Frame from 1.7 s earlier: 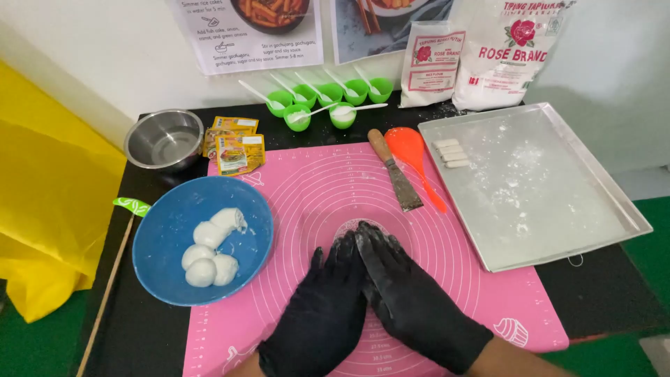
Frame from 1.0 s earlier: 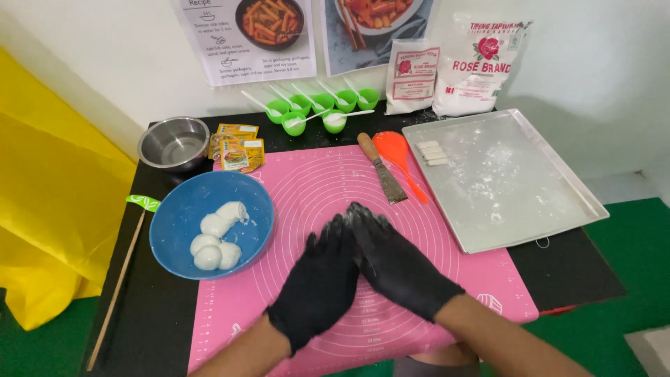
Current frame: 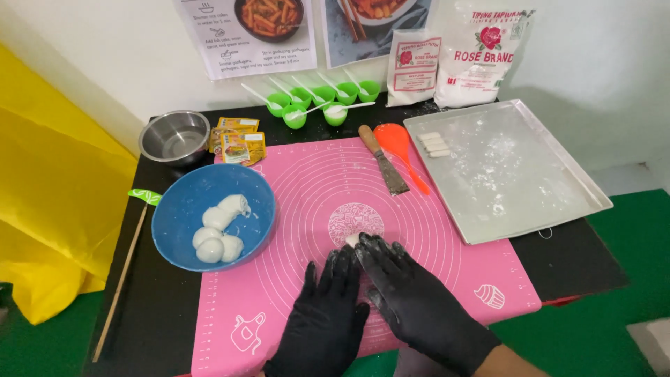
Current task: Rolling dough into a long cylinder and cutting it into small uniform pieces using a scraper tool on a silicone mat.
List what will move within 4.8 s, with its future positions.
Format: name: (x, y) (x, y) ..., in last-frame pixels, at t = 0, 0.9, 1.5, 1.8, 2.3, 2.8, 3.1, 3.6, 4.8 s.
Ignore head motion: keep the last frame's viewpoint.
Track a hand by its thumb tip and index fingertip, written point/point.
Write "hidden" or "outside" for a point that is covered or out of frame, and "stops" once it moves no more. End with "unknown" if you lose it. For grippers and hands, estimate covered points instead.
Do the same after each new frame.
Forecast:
white dough piece: (355, 240) (354, 241) (353, 242) (352, 235) (351, 223) (350, 228) (350, 231) (349, 236) hidden
left hand: (367, 303)/(358, 261) (366, 282)/(360, 239) (350, 289)/(357, 249) (343, 272)/(352, 229) (325, 267)/(325, 229) (326, 268)/(323, 229) (329, 266)/(324, 228) (330, 267)/(324, 228) (323, 269)/(321, 230)
right hand: (368, 292)/(356, 250) (366, 276)/(358, 234) (360, 283)/(354, 238) (354, 264)/(345, 222) (346, 249)/(343, 199) (341, 268)/(334, 217) (346, 277)/(334, 221) (350, 283)/(346, 224) (331, 274)/(334, 221)

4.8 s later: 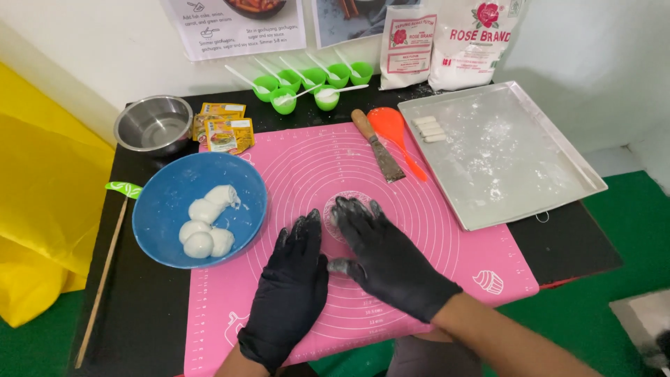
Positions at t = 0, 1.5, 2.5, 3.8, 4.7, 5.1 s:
white dough piece: hidden (347, 202) hidden hidden (348, 227) (350, 227)
left hand: (321, 259)/(318, 218) (337, 255)/(349, 218) (338, 247)/(342, 210) (335, 243)/(333, 201) (349, 280)/(342, 240) (338, 237)/(346, 202)
right hand: (329, 263)/(331, 209) (368, 253)/(344, 204) (349, 242)/(342, 203) (346, 232)/(334, 196) (357, 278)/(343, 233) (366, 227)/(344, 191)

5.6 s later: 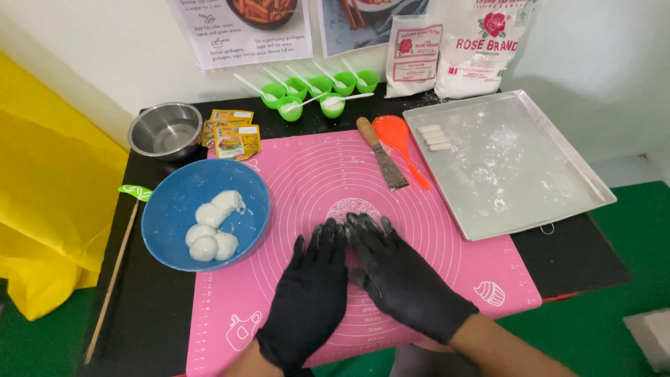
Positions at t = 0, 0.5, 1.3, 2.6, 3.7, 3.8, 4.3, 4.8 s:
left hand: (336, 274)/(343, 234) (352, 298)/(344, 258) (348, 288)/(343, 248) (335, 272)/(343, 233) (377, 323)/(346, 258) (377, 314)/(348, 249) (372, 276)/(341, 214) (356, 253)/(339, 206)
right hand: (347, 271)/(341, 228) (362, 297)/(349, 250) (362, 291)/(346, 246) (353, 265)/(340, 221) (361, 298)/(346, 249) (363, 285)/(348, 239) (342, 273)/(340, 215) (350, 251)/(338, 203)

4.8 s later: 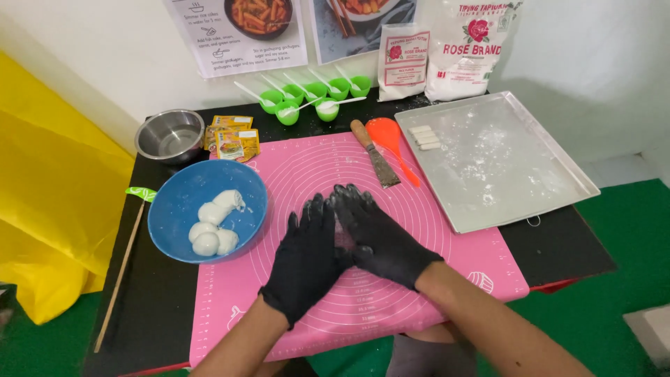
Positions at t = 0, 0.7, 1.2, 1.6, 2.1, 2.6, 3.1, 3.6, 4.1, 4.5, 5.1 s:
white dough piece: hidden hidden (344, 231) (344, 231) (344, 230) (343, 229) (336, 207) (339, 218) (341, 230) (341, 224) (341, 215)
left hand: (350, 247)/(332, 202) (356, 265)/(332, 212) (363, 318)/(338, 252) (349, 236)/(331, 195) (357, 286)/(333, 225) (363, 312)/(336, 248) (349, 237)/(329, 193) (367, 293)/(339, 235) (369, 301)/(334, 239) (355, 247)/(334, 198) (361, 247)/(328, 201)
right hand: (344, 245)/(331, 199) (342, 255)/(331, 210) (341, 303)/(337, 244) (336, 229)/(325, 193) (327, 277)/(323, 220) (339, 306)/(334, 241) (332, 235)/(327, 185) (340, 285)/(337, 227) (343, 298)/(339, 236) (343, 241)/(333, 199) (336, 248)/(339, 200)

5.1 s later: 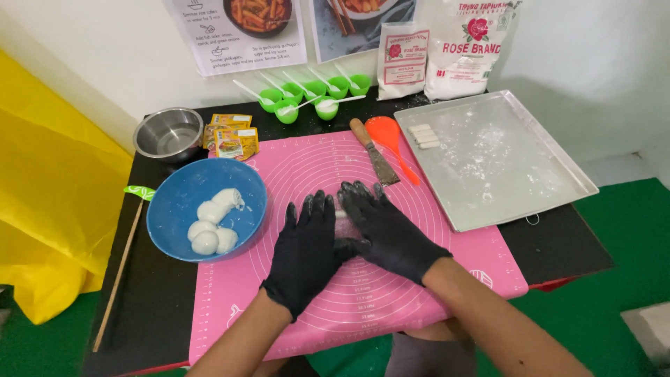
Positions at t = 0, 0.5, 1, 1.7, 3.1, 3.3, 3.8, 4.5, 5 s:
white dough piece: (342, 214) (344, 230) (344, 234) (349, 236) (347, 236) (343, 227) (347, 234) (347, 233) hidden
left hand: (363, 246)/(329, 200) (366, 294)/(336, 235) (368, 298)/(333, 239) (375, 316)/(343, 246) (376, 323)/(338, 253) (364, 282)/(339, 226) (371, 309)/(343, 245) (370, 311)/(345, 243) (371, 300)/(346, 237)
right hand: (338, 247)/(341, 199) (343, 290)/(346, 230) (354, 291)/(349, 234) (354, 299)/(352, 240) (357, 300)/(352, 246) (348, 272)/(343, 222) (348, 297)/(344, 242) (346, 300)/(347, 240) (353, 285)/(348, 231)

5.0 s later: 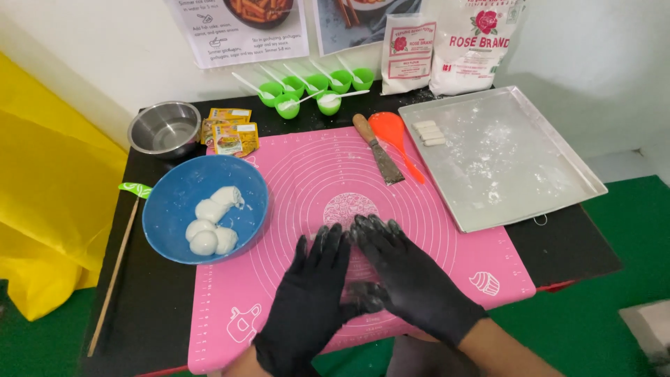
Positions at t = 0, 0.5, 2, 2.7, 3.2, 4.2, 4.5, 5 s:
white dough piece: hidden hidden (345, 233) (342, 221) (341, 213) (350, 227) (349, 229) (354, 232)
left hand: (375, 302)/(348, 238) (362, 268)/(342, 215) (366, 291)/(334, 235) (370, 303)/(343, 237) (358, 247)/(330, 199) (374, 307)/(344, 246) (366, 271)/(338, 217) (343, 250)/(339, 212)
right hand: (356, 286)/(351, 232) (341, 259)/(345, 210) (351, 290)/(346, 234) (360, 288)/(344, 236) (344, 240)/(334, 197) (356, 292)/(348, 233) (358, 266)/(350, 212) (388, 225)/(392, 174)

